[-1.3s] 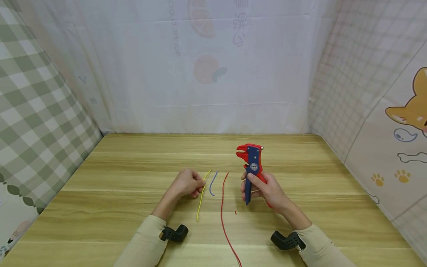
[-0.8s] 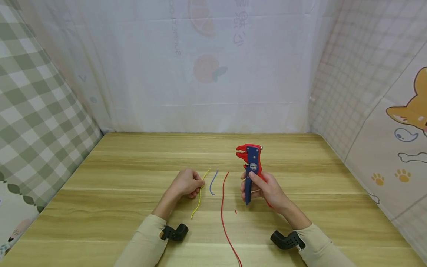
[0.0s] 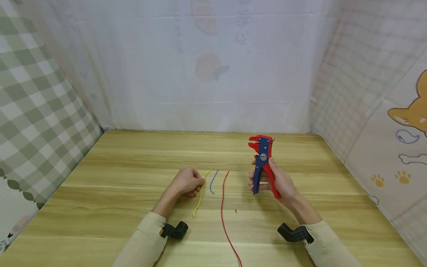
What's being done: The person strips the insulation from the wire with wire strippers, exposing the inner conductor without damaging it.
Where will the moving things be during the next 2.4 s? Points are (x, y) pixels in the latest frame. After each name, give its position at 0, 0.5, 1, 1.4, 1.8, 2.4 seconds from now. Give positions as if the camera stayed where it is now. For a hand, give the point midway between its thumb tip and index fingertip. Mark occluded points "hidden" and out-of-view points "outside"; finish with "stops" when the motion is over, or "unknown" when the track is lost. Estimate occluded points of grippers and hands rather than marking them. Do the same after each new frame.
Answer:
red and blue wire stripper: (264, 159) (271, 159) (272, 173) (272, 181) (269, 182) (266, 183)
left hand: (207, 185) (205, 177) stops
right hand: (266, 160) (269, 162) (272, 174) (278, 183) (274, 187) (271, 188)

